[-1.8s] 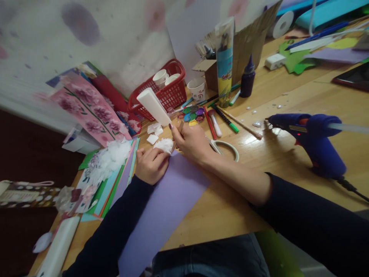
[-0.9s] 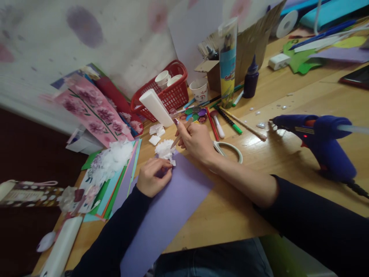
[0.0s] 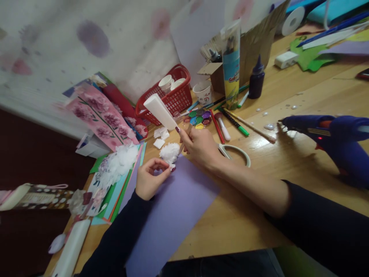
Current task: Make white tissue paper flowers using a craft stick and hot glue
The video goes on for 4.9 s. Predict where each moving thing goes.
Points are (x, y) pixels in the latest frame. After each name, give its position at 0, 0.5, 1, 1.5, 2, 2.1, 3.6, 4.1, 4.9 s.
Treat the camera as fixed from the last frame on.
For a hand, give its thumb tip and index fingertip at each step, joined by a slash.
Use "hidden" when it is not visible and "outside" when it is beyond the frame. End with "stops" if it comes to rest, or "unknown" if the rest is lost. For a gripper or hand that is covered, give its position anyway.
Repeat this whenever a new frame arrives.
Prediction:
left hand: (173, 168)/(168, 167) (177, 175)/(170, 172) (178, 175)/(171, 173) (177, 175)/(169, 173) (176, 168)/(173, 166) (175, 165)/(172, 162) (172, 151)/(171, 145) (174, 150)/(169, 139) (174, 174)/(160, 159)
right hand: (179, 129)/(182, 144) (181, 127)/(183, 142) (183, 125)/(185, 143) (185, 123)/(183, 140) (187, 127)/(184, 140) (187, 127)/(184, 140) (187, 129)/(182, 140) (185, 130)/(182, 141) (189, 129)/(186, 138)

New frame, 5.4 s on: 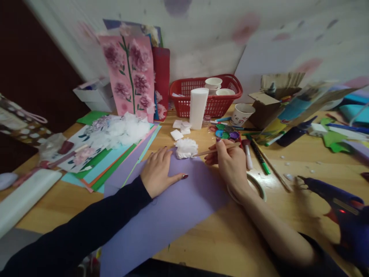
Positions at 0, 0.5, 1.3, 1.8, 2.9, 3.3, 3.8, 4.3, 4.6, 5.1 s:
wooden craft stick: (205, 152) (203, 153) (204, 152) (203, 153) (208, 153) (209, 155) (210, 156) (216, 149) (219, 148) (217, 136)
left hand: (185, 174)/(174, 153) (185, 174)/(173, 153) (185, 174)/(173, 153) (186, 175)/(175, 151) (185, 175)/(175, 150) (183, 174)/(175, 150) (182, 173)/(176, 149) (192, 162)/(195, 142) (188, 162)/(191, 158) (177, 160)/(180, 151)
right hand: (218, 138)/(213, 149) (216, 138)/(212, 150) (215, 137)/(210, 149) (213, 140)/(209, 150) (220, 137)/(213, 149) (220, 138)/(212, 151) (223, 137)/(215, 152) (233, 137)/(221, 146) (236, 137)/(223, 146) (234, 133)/(220, 141)

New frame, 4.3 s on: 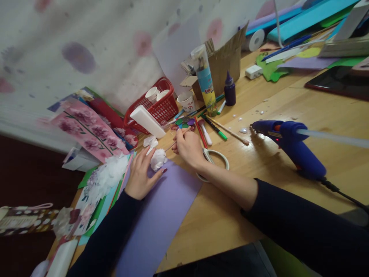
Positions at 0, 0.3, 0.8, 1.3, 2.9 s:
wooden craft stick: (171, 148) (172, 147) (174, 141) (170, 160) (188, 146)
white tissue paper flower: (158, 159) (159, 157) (160, 160) (150, 159) (156, 159)
left hand: (163, 169)/(157, 151) (161, 171)/(165, 165) (151, 175)/(152, 165) (149, 178)/(143, 175) (150, 178)/(143, 178)
right hand: (178, 130)/(173, 143) (179, 129)/(175, 142) (168, 130)/(170, 140) (157, 155)/(157, 166) (148, 184)/(147, 171)

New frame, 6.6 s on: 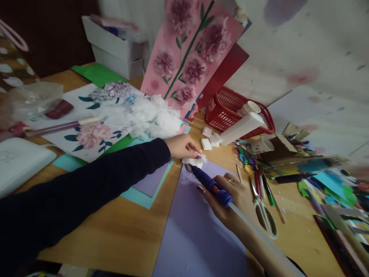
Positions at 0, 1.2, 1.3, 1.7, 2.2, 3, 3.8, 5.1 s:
blue hot glue gun: (212, 187) (210, 186) (210, 186) (212, 186) (216, 186) (217, 190) (225, 188) (231, 180)
right hand: (201, 188)/(213, 194) (200, 186)/(211, 194) (201, 186)/(212, 194) (202, 187)/(213, 195) (206, 186)/(217, 194) (207, 189)/(214, 195) (214, 186)/(221, 195) (219, 179)/(220, 191)

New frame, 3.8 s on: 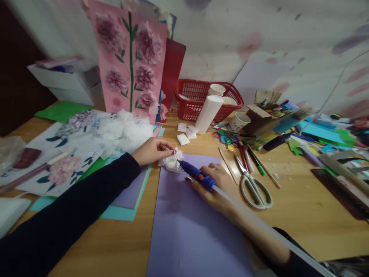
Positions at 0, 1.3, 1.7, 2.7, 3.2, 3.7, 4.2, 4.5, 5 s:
blue hot glue gun: (198, 175) (203, 167) (205, 168) (197, 172) (190, 175) (185, 181) (183, 184) (186, 183) (190, 181)
right hand: (189, 177)/(201, 183) (194, 169)/(202, 179) (195, 168)/(202, 180) (187, 173)/(196, 184) (179, 175)/(191, 187) (172, 184)/(189, 190) (173, 184)/(188, 190) (176, 185)/(190, 190) (181, 183)/(194, 188)

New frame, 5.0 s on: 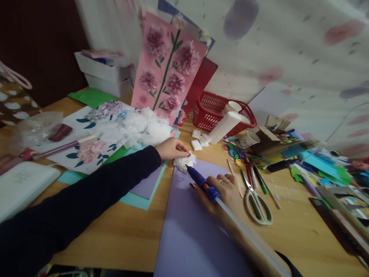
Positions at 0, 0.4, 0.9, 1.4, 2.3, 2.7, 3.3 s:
blue hot glue gun: (204, 184) (209, 183) (208, 182) (210, 181) (226, 182) (281, 188) (308, 223)
left hand: (188, 157)/(190, 155) (188, 157)/(189, 155) (188, 156)/(188, 155) (188, 156)/(188, 155) (190, 156)/(188, 156) (190, 156)/(187, 156) (190, 134)/(184, 136)
right hand: (196, 184)/(206, 192) (202, 182)/(211, 191) (200, 181)/(209, 190) (204, 180)/(212, 190) (217, 172)/(216, 194) (265, 173)/(251, 183) (294, 225)/(292, 237)

